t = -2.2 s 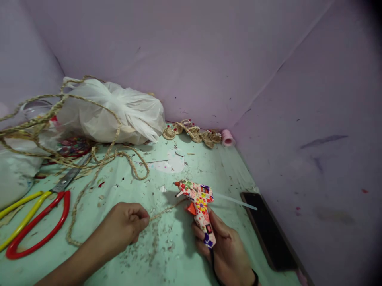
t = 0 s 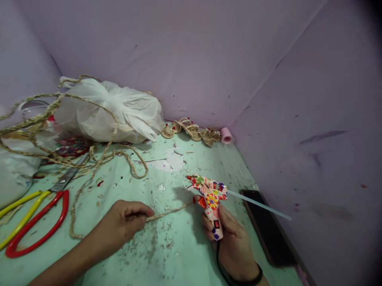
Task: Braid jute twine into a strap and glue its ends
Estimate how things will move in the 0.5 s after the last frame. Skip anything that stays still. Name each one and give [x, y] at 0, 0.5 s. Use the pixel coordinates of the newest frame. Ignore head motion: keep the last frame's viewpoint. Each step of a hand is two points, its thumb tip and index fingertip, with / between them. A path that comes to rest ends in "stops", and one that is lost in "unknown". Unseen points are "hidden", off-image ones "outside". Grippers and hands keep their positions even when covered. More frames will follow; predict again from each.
braided jute twine: [155, 217] [155, 209]
left hand: [149, 217]/[154, 220] [145, 211]/[143, 218]

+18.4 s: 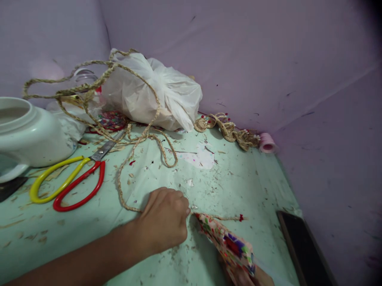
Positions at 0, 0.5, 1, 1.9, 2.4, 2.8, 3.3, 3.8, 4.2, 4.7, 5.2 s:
braided jute twine: [191, 214] [196, 213] [179, 198] [184, 197] [188, 205] [187, 194] [190, 187] [182, 196] [183, 185] [198, 204] [199, 220]
left hand: [184, 209]/[181, 218] [183, 207]/[178, 216] [168, 194]/[158, 205] [173, 194]/[160, 205] [181, 208]/[169, 216] [179, 200]/[170, 210] [179, 196]/[168, 205] [172, 194]/[165, 204] [169, 194]/[166, 196] [179, 212]/[176, 214] [182, 220]/[177, 232]

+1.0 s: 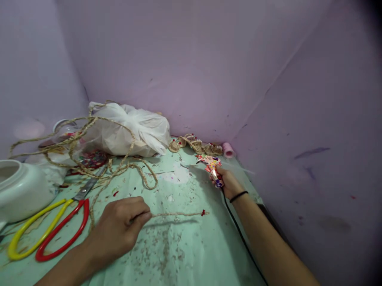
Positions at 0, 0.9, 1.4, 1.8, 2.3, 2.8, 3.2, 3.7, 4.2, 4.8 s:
braided jute twine: [160, 214] [162, 212] [167, 218] [164, 208] [166, 202] [161, 211] [159, 201] [172, 214] [176, 227] [171, 217]
left hand: [150, 213]/[143, 226] [153, 211]/[144, 224] [161, 222]/[154, 233] [158, 215]/[154, 227] [158, 211]/[151, 223] [151, 211]/[148, 222] [148, 211]/[147, 213] [158, 224]/[157, 227] [162, 231]/[160, 244] [158, 222]/[158, 231]

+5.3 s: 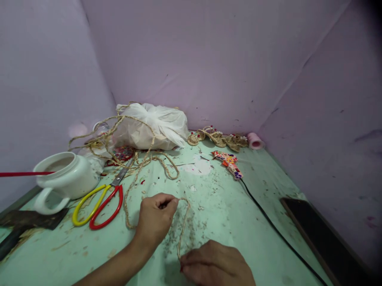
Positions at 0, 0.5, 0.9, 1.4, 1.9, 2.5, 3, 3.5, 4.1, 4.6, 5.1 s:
braided jute twine: [186, 201] [200, 218] [204, 224] [204, 226] [203, 237] [220, 237] [218, 235] [199, 219] [199, 213] [199, 220] [200, 221]
left hand: [178, 199]/[179, 207] [189, 213]/[191, 225] [193, 220]/[195, 231] [193, 225]/[199, 236] [194, 232]/[200, 241] [213, 227]/[212, 233] [214, 228]/[217, 241] [195, 202]/[198, 205] [177, 217]/[183, 208] [164, 224]/[186, 207] [180, 217]/[187, 219]

